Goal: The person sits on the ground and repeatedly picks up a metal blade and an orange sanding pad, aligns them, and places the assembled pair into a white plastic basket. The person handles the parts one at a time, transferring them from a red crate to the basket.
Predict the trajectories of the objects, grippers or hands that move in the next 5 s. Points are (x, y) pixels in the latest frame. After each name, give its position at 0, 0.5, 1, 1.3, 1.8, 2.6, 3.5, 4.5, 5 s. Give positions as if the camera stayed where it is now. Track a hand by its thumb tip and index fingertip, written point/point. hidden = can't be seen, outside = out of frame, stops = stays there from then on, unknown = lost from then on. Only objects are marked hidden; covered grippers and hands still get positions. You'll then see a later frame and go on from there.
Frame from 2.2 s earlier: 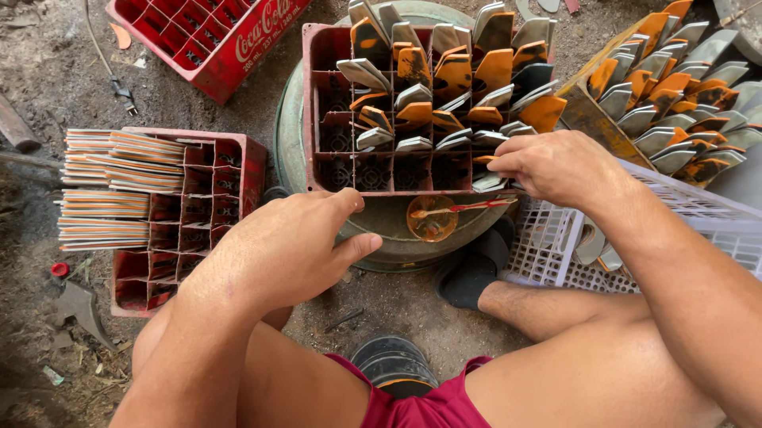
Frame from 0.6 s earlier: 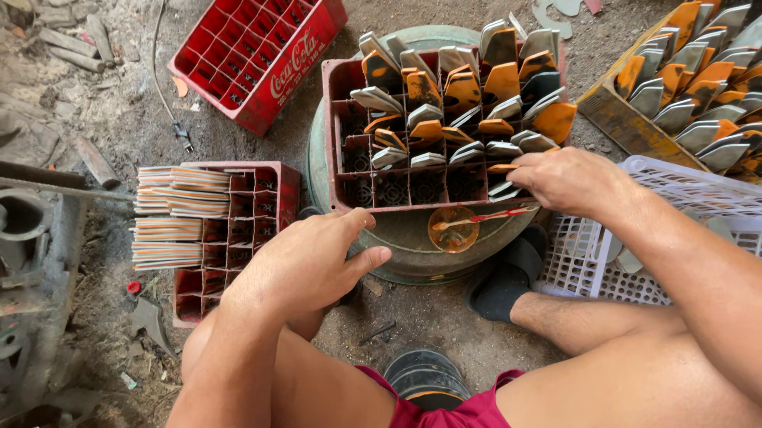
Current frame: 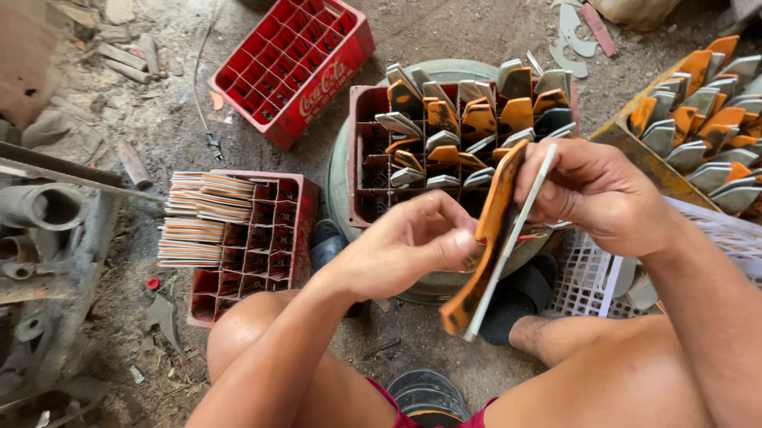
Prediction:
orange blade-shaped pad: (486, 238) (429, 179) (436, 188) (438, 188) (439, 190) (431, 203) (437, 200) (471, 220) (462, 221)
gray curved blade piece: (514, 238) (484, 188) (457, 192) (455, 191) (451, 192) (440, 202) (446, 199) (479, 220) (466, 222)
left hand: (471, 237)/(472, 230) (434, 198)/(423, 189) (439, 212)/(430, 197) (441, 214)/(432, 199) (443, 215)/(432, 202) (443, 218)/(432, 208) (443, 220)/(437, 210) (449, 207)/(469, 255) (450, 207)/(463, 258)
right hand: (535, 188)/(523, 193) (508, 159)/(490, 125) (467, 174)/(452, 129) (459, 170)/(445, 123) (454, 170)/(439, 122) (442, 208)/(443, 83) (456, 194)/(429, 104) (531, 73)/(477, 145) (498, 80)/(470, 154)

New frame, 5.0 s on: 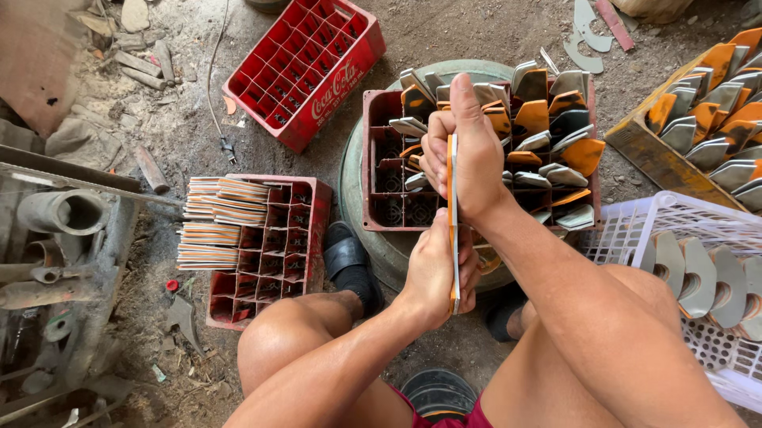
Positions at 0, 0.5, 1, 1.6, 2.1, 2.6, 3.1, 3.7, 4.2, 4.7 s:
orange blade-shaped pad: (451, 220) (463, 216) (375, 186) (388, 192) (410, 193) (449, 210) (498, 207) (474, 200) stops
gray curved blade piece: (456, 220) (470, 223) (386, 185) (406, 197) (429, 205) (466, 213) (512, 204) (482, 200) (478, 196) (474, 199)
gray curved blade piece: hidden hidden (514, 220) (544, 198) (512, 203) (436, 193) (469, 208) (458, 192) stops
left hand: (441, 206)/(457, 256) (463, 234)/(475, 211) (402, 207)/(387, 166) (417, 203)/(427, 182) (437, 214)/(448, 195) (470, 240)/(478, 217) (475, 233)/(460, 220) (456, 223)/(450, 188) (463, 223)/(456, 188) (463, 221)/(454, 188)
right hand: (473, 81)/(455, 154) (500, 118)/(482, 160) (527, 220)/(519, 216) (537, 136)/(521, 144) (514, 139)/(509, 137) (445, 228)/(445, 186) (494, 182)/(472, 162) (478, 183)/(463, 143) (471, 174)/(462, 140) (468, 178)/(459, 142)

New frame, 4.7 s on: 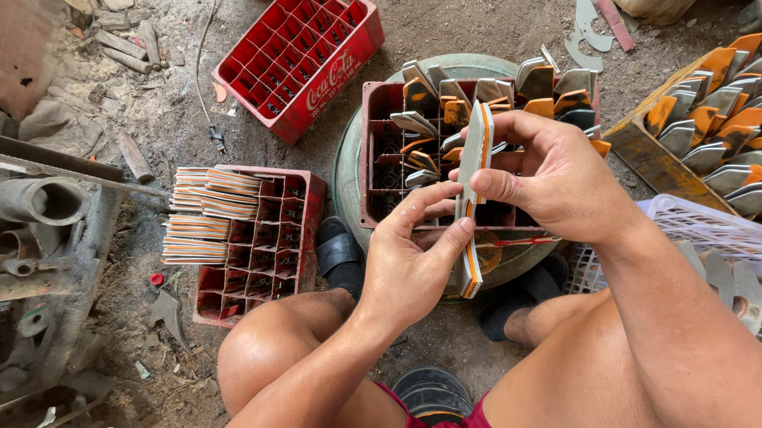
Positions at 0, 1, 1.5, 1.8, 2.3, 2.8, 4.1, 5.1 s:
orange blade-shaped pad: (476, 199) (481, 204) (484, 196) (483, 196) (485, 197) (457, 227) (465, 221) (458, 201)
gray curved blade piece: (482, 199) (487, 202) (489, 194) (488, 196) (491, 197) (463, 227) (472, 221) (465, 201)
gray curved blade piece: (467, 196) (474, 199) (475, 192) (476, 193) (478, 194) (452, 227) (459, 221) (451, 197)
left hand: (469, 222)/(460, 186) (475, 231)/(468, 195) (480, 230)/(468, 215) (478, 230)/(471, 223) (456, 213)/(460, 219) (442, 197)/(467, 244) (442, 197)/(460, 248) (441, 183)/(455, 232)
right hand: (478, 177)/(468, 136) (473, 211)/(470, 114) (491, 148)/(481, 85) (488, 139)/(473, 115) (489, 140)/(472, 114) (484, 162)/(452, 145) (559, 62)/(475, 151) (576, 42)/(480, 116)

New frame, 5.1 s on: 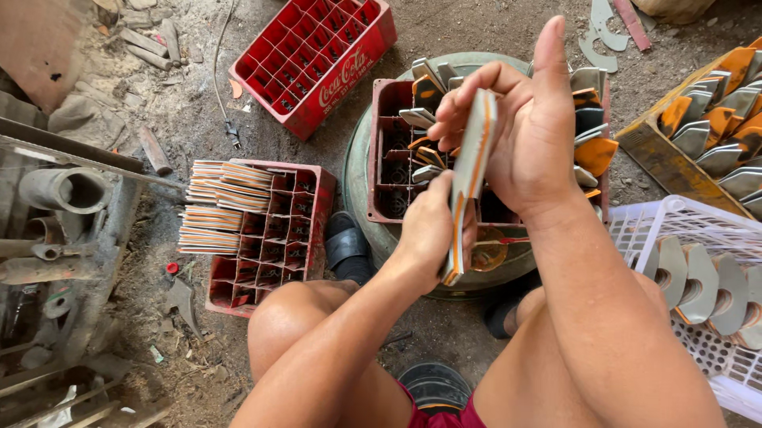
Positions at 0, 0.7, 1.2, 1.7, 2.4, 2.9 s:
orange blade-shaped pad: (467, 190) (413, 157) outside hidden hidden hidden
gray curved blade piece: (474, 190) (422, 155) outside hidden hidden hidden
gray curved blade piece: (460, 187) (406, 157) outside (647, 269) (652, 248) (649, 244)
left hand: (450, 173)/(464, 220) (418, 145)/(445, 182) (466, 193)/(471, 216) (443, 194)/(444, 213) (444, 217)/(434, 226) (456, 230)/(437, 235)
right hand: (572, 27)/(483, 104) (434, 166)/(451, 158) outside (651, 269)/(673, 261) (617, 256)/(637, 246) (611, 252)/(633, 244)

